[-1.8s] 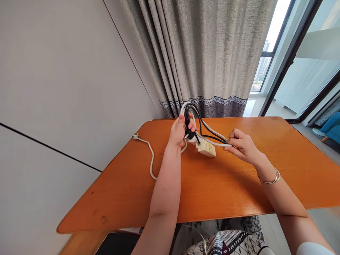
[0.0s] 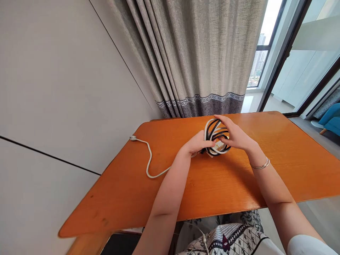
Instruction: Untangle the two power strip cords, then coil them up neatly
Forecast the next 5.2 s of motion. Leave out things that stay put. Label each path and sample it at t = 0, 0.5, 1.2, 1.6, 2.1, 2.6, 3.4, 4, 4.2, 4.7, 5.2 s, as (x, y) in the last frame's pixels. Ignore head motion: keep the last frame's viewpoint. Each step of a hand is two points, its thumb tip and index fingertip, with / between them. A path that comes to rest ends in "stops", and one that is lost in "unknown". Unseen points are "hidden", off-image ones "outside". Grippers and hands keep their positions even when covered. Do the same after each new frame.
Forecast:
bundle of two power strips with black and white cords: (217, 139) (217, 140) (221, 137) (223, 140) (224, 142) (222, 146) (224, 154) (229, 151) (228, 152) (230, 143) (226, 146)
left hand: (218, 145)/(218, 139) (213, 140)/(212, 131) (219, 139)/(219, 134) (223, 141)/(222, 140) (226, 139)/(222, 142) (217, 130)/(216, 131) (225, 150)/(230, 131) (230, 140)/(227, 135) (228, 138)/(227, 136) (195, 124)/(192, 121) (170, 141)/(164, 138)
right hand: (220, 137)/(213, 116) (220, 131)/(217, 123) (221, 130)/(223, 119) (221, 132)/(219, 123) (224, 126)/(221, 126) (217, 129)/(217, 127) (226, 127)/(221, 126) (243, 112)/(239, 117) (237, 113)/(236, 120) (230, 117)/(232, 119) (222, 125)/(225, 124)

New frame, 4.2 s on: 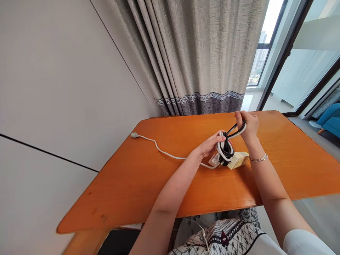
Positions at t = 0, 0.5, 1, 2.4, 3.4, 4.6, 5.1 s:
bundle of two power strips with black and white cords: (226, 150) (229, 142) (225, 145) (228, 140) (220, 139) (215, 137) (212, 144)
left hand: (226, 137)/(226, 134) (194, 122)/(191, 119) (169, 139)/(163, 136) (218, 139)/(213, 124) (218, 130)/(216, 125) (215, 135)/(209, 117) (219, 149)/(209, 132)
right hand: (236, 111)/(235, 118) (229, 116)/(231, 118) (221, 124)/(225, 123) (234, 110)/(232, 120) (220, 126)/(216, 126) (221, 126)/(221, 123) (221, 129)/(217, 131)

